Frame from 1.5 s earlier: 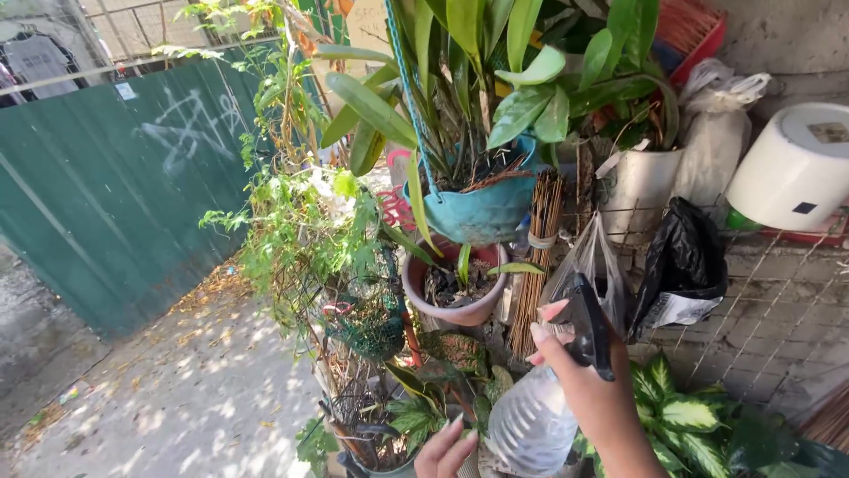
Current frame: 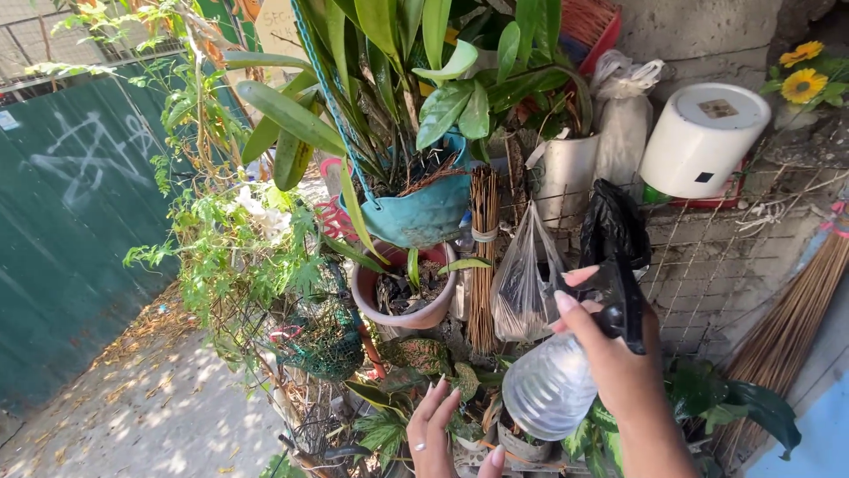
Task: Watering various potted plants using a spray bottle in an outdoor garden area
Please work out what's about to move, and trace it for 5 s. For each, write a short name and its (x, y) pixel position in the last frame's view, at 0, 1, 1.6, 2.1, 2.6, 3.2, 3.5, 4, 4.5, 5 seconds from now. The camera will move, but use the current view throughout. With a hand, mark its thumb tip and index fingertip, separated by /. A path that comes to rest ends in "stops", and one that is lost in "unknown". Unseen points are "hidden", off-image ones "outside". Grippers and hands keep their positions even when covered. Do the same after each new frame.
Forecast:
clear spray bottle with black trigger head: (560, 372) (589, 374) (591, 384) (583, 455) outside outside outside outside outside outside
left hand: (500, 444)/(457, 390) (506, 444)/(462, 394) (516, 447)/(475, 396) (605, 470)/(581, 432) outside/(577, 411) outside outside outside outside outside
right hand: (560, 300)/(564, 285) (590, 293)/(595, 294) (578, 313)/(591, 301) (590, 454)/(606, 366) outside outside outside outside outside outside

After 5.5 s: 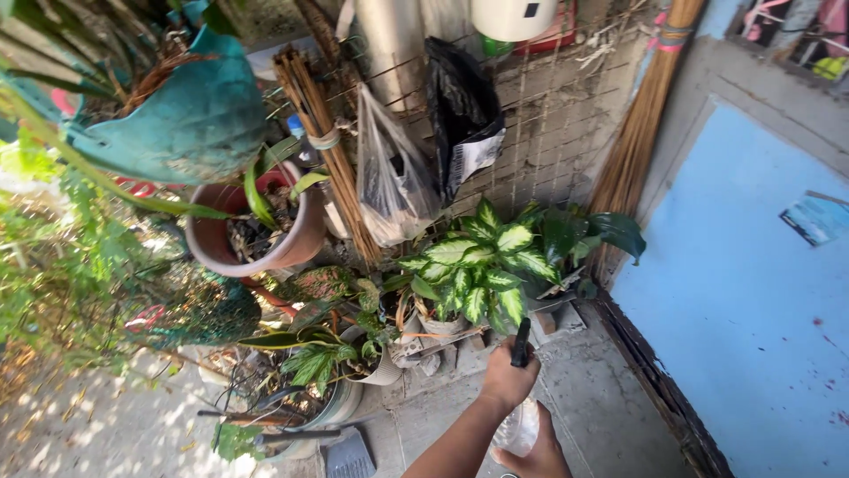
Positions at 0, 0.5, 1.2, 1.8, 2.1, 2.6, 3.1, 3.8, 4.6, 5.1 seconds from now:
clear spray bottle with black trigger head: (519, 417) (541, 419) (537, 412) (536, 413) (530, 422) (535, 431) (551, 422) (520, 425) (504, 423) (492, 422)
left hand: (531, 358)/(532, 356) (558, 364)/(560, 362) (553, 359)/(555, 356) (555, 364)/(556, 354) (551, 372)/(553, 368) (560, 379)/(561, 374) (582, 374)/(579, 365) (540, 370)/(538, 366) (515, 369)/(515, 365) (499, 366)/(495, 362)
right hand: (499, 452)/(531, 401) (514, 449)/(555, 403) (513, 442)/(552, 396) (510, 444)/(550, 398) (505, 453)/(542, 411) (510, 461)/(552, 421) (522, 448)/(562, 407) (503, 460)/(534, 411) (490, 460)/(522, 406) (485, 460)/(506, 404)

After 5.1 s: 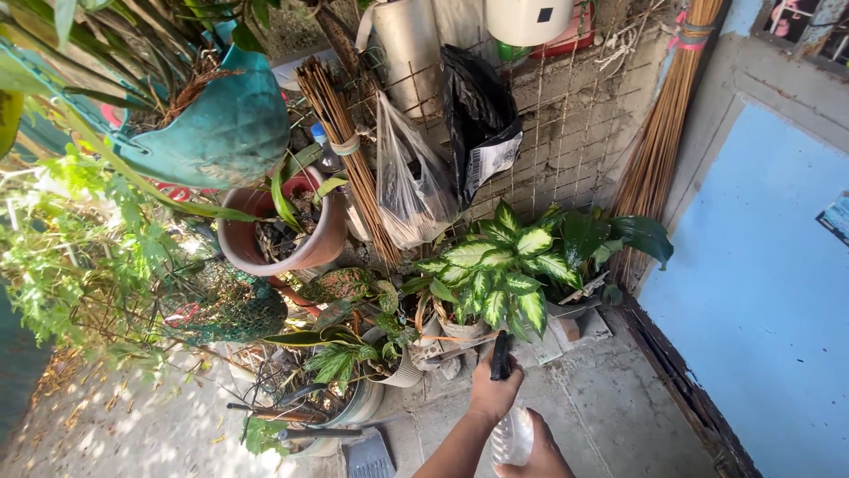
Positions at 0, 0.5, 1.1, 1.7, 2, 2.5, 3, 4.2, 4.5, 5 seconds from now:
clear spray bottle with black trigger head: (509, 426) (498, 424) (474, 418) (494, 430) (499, 426) (509, 424) (449, 382) (388, 425) (393, 425) (379, 408)
left hand: (517, 370)/(513, 366) (503, 366)/(495, 361) (471, 366)/(467, 364) (493, 374)/(490, 372) (501, 373)/(499, 369) (516, 368)/(513, 365) (442, 314)/(435, 311) (360, 359)/(351, 350) (360, 362)/(359, 366) (350, 343)/(339, 333)
right hand: (502, 465)/(525, 410) (494, 468)/(517, 405) (472, 464)/(490, 401) (489, 472)/(508, 415) (492, 468)/(513, 409) (498, 461)/(524, 406) (449, 426)/(462, 349) (402, 470)/(398, 385) (404, 467)/(397, 387) (390, 453)/(390, 363)

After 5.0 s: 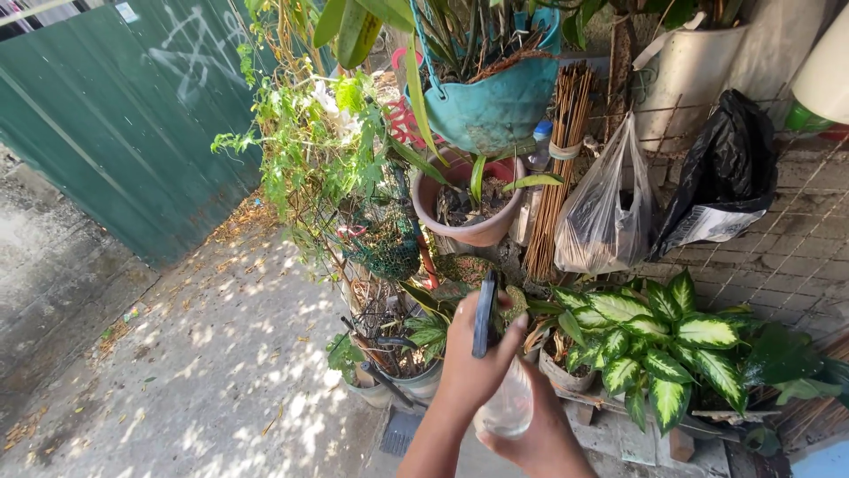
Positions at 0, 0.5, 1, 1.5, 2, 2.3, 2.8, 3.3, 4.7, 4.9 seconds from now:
clear spray bottle with black trigger head: (504, 389) (502, 267) (473, 278) (451, 274) (427, 272) (486, 275) (578, 279) (608, 272) (632, 292) (632, 292)
left hand: (521, 319)/(509, 305) (514, 167)/(509, 174) (493, 174)/(479, 164) (456, 176)/(447, 167) (431, 176)/(423, 181) (523, 172)/(510, 171) (656, 170)/(631, 162) (688, 168)/(668, 173) (706, 199)/(689, 202) (707, 199)/(693, 200)
right hand: (484, 433)/(518, 357) (477, 324)/(520, 232) (456, 333)/(486, 245) (439, 332)/(469, 242) (416, 330)/(445, 241) (456, 324)/(486, 245) (534, 322)/(593, 236) (554, 316)/(610, 245) (584, 331)/(638, 268) (584, 331)/(640, 269)

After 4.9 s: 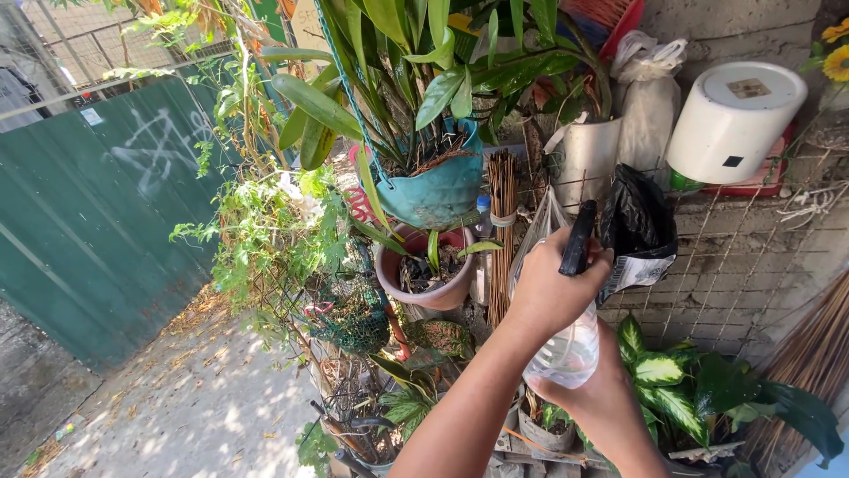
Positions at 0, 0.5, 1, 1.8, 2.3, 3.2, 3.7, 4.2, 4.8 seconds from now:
clear spray bottle with black trigger head: (566, 340) (528, 343) (479, 305) (427, 257) (394, 254) (394, 270) (399, 288) (411, 311) (391, 371)
left hand: (604, 257)/(596, 258) (545, 255)/(539, 261) (487, 206)/(475, 199) (426, 133)/(427, 149) (394, 152)/(393, 165) (409, 172)/(408, 179) (418, 193)/(415, 198) (428, 215)/(420, 219) (393, 308)/(378, 275)
right hand: (535, 381)/(574, 318) (505, 389)/(537, 313) (467, 365)/(502, 270) (419, 326)/(440, 223) (376, 321)/(419, 227) (377, 327)/(401, 244) (381, 346)/(402, 256) (394, 363)/(411, 289) (392, 421)/(412, 343)

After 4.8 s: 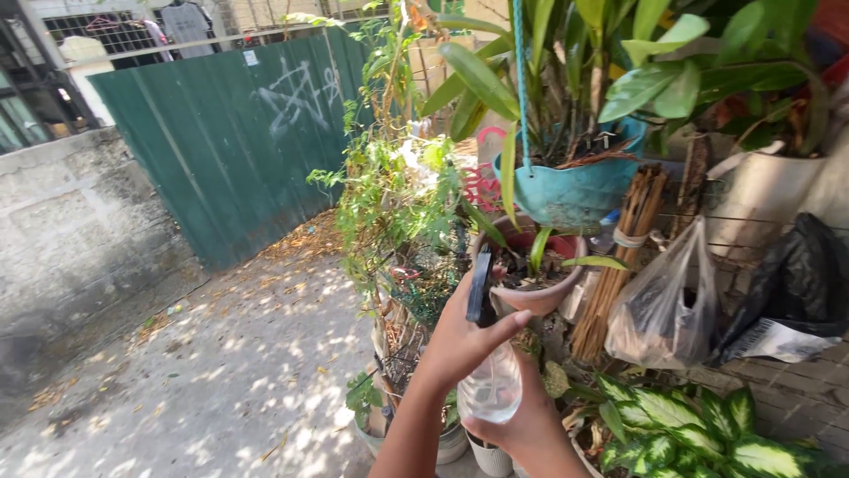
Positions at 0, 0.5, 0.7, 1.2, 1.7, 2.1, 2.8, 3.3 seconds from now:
clear spray bottle with black trigger head: (490, 374) (417, 348) (405, 335) (414, 323) (415, 304) (416, 290) (419, 278) (419, 292)
left hand: (527, 316)/(507, 275) (425, 283)/(421, 275) (411, 275)/(414, 271) (422, 273)/(426, 268) (423, 251)/(423, 251) (420, 235)/(421, 234) (424, 221)/(425, 214) (422, 237)/(422, 233)
right hand: (471, 421)/(506, 350) (404, 391)/(434, 330) (394, 374)/(427, 321) (398, 358)/(438, 309) (404, 340)/(430, 292) (405, 328)/(429, 281) (409, 315)/(432, 268) (407, 329)/(431, 284)

